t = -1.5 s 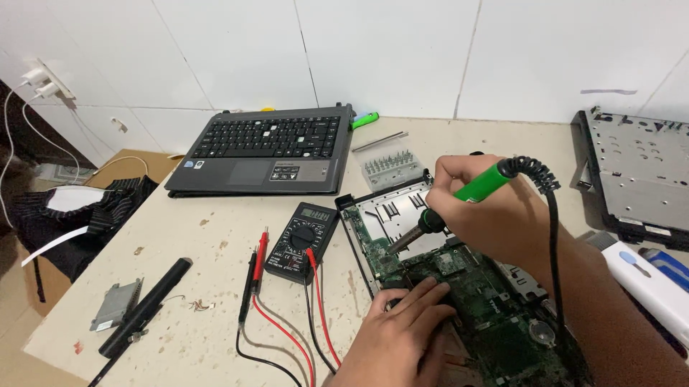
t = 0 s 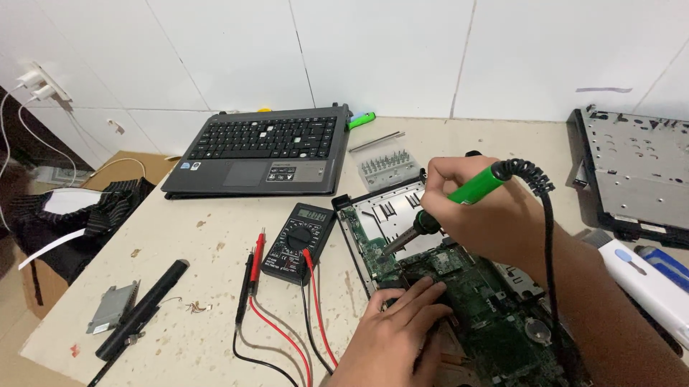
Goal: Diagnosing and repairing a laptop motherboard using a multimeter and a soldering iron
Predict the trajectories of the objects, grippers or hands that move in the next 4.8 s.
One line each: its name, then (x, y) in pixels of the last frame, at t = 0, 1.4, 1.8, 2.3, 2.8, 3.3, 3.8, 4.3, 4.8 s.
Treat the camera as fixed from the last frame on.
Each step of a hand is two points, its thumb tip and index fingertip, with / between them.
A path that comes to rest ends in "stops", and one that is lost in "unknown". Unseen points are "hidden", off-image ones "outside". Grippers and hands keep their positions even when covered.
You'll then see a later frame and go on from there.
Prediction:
right hand: (449, 204)/(461, 204) (449, 203)/(459, 204) (449, 203)/(458, 205) (454, 198)/(471, 192) (454, 195)/(469, 192) (457, 200)/(469, 193) (451, 192)/(476, 187) (451, 197)/(469, 196) (456, 200)/(474, 191)

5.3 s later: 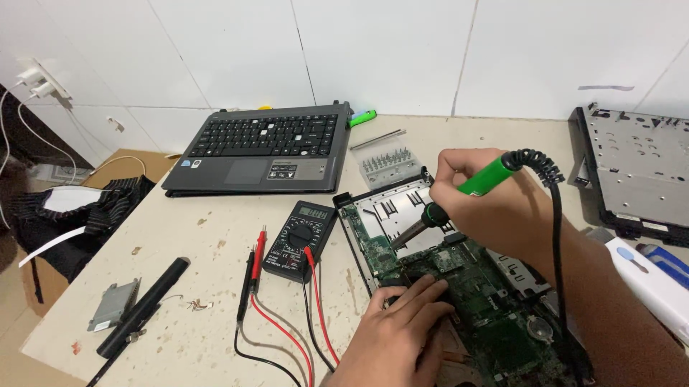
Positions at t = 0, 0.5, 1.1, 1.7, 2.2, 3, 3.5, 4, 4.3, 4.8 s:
right hand: (455, 193)/(473, 194) (454, 194)/(471, 198) (454, 193)/(470, 198) (453, 202)/(465, 206) (451, 202)/(460, 210) (448, 199)/(459, 209) (443, 200)/(457, 210) (448, 200)/(460, 208) (448, 199)/(459, 210) (453, 195)/(467, 202)

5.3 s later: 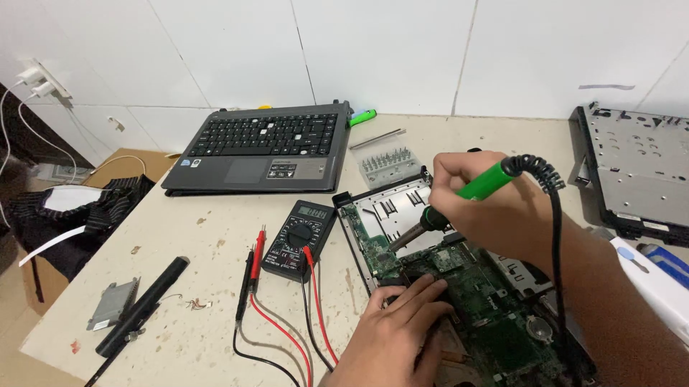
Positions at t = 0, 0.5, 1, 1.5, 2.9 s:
right hand: (455, 197)/(468, 198) (456, 195)/(472, 196) (460, 198)/(479, 186) (457, 195)/(472, 191) (460, 202)/(473, 194)

